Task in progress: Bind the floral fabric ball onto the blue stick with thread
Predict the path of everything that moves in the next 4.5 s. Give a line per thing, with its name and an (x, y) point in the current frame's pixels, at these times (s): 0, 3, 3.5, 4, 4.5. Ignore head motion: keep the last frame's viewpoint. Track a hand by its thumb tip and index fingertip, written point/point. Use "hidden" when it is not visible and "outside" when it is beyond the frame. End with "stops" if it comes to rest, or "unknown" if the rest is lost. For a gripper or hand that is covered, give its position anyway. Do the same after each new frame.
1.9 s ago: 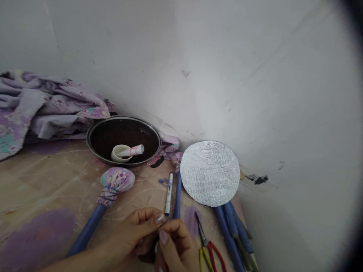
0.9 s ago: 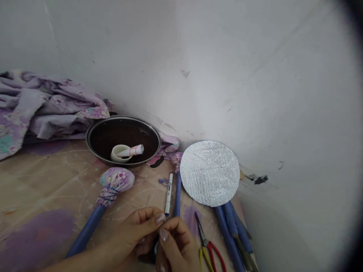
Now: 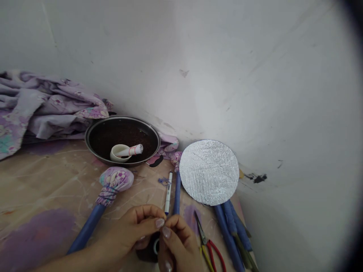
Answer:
length of dark thread: hidden hidden (171, 224) (193, 198) (192, 183)
left hand: (169, 215)/(158, 229) (152, 231)/(154, 213) (134, 219)/(126, 228) (157, 210)/(150, 217) (174, 218)/(163, 227)
right hand: (166, 222)/(159, 237) (181, 233)/(172, 244) (213, 228)/(206, 237) (228, 178)/(238, 190) (222, 146)/(228, 150)

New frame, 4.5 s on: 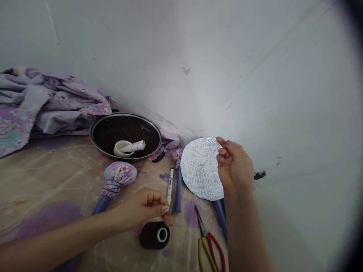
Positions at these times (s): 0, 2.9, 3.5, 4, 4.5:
red and yellow handled scissors: (205, 238) hidden hidden (177, 237) (174, 226)
length of dark thread: (194, 176) (169, 202) (166, 198) (171, 195) (172, 194)
left hand: (177, 208)/(166, 217) (188, 186)/(177, 189) (177, 173)/(167, 182) (193, 172)/(177, 180) (203, 171)/(182, 176)

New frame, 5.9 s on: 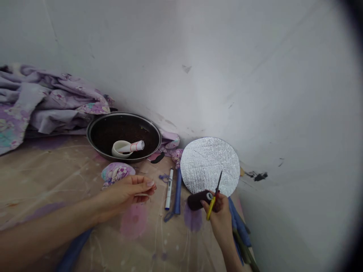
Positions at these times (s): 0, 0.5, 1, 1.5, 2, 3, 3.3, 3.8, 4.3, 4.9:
red and yellow handled scissors: hidden (222, 234) (210, 238) stops
length of dark thread: (154, 189) (152, 193) (151, 201) (159, 224) (156, 226) (150, 238) (157, 232) (151, 235) (147, 237) (149, 241)
left hand: (157, 181)/(149, 190) (155, 187)/(145, 196) (153, 196)/(145, 205) (160, 218)/(146, 224) (152, 239)/(136, 238) (151, 250)/(137, 244) (149, 252)/(137, 253) (153, 248)/(139, 251) (153, 231)/(143, 247) (152, 254)/(139, 258)

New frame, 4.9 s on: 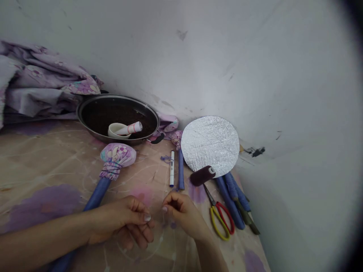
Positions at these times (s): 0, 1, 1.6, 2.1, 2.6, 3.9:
length of dark thread: (157, 213) (160, 211) (160, 215) (162, 211) (162, 215) (165, 214)
left hand: (161, 222)/(149, 229) (162, 227)/(150, 231) (155, 236)/(143, 234) (157, 215)/(154, 229) (154, 230)/(147, 240) (156, 227)/(163, 223)
right hand: (152, 208)/(165, 211) (157, 204)/(170, 208) (159, 203)/(172, 208) (160, 204)/(173, 208) (161, 202)/(175, 208) (159, 206)/(174, 214)

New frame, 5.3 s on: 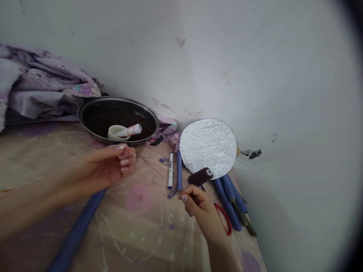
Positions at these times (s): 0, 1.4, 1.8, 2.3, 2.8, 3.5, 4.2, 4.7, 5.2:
length of dark thread: (157, 174) (157, 210) (149, 198) (150, 209) (150, 216) (156, 211) (167, 211) (167, 206) (174, 203)
left hand: (132, 147)/(114, 155) (152, 193)/(140, 203) (152, 183)/(148, 193) (153, 206)/(151, 214) (150, 235)/(136, 226) (152, 221)/(138, 220) (149, 220)/(145, 218) (168, 219)/(151, 223) (150, 222)/(132, 223)
right hand: (179, 190)/(180, 203) (167, 197)/(158, 191) (145, 201)/(140, 218) (150, 212)/(148, 225) (147, 205)/(154, 220) (157, 195)/(159, 213) (181, 190)/(175, 206) (170, 192)/(172, 208) (218, 189)/(211, 193)

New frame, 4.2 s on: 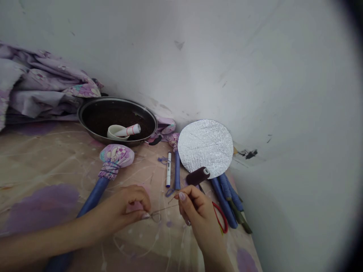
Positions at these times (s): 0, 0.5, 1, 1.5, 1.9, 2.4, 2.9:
length of dark thread: (164, 209) (164, 204) (171, 200) (190, 206) (192, 213) (189, 232) (186, 223)
left hand: (147, 217)/(143, 216) (165, 216)/(149, 220) (148, 219)/(131, 220) (146, 239)/(125, 236) (138, 260)/(117, 255) (133, 268)/(115, 263) (127, 254)/(118, 248)
right hand: (178, 188)/(172, 204) (167, 189)/(170, 205) (213, 186)/(206, 190) (255, 194)/(261, 184) (267, 197)/(266, 175) (280, 186)/(276, 190) (283, 192)/(286, 190)

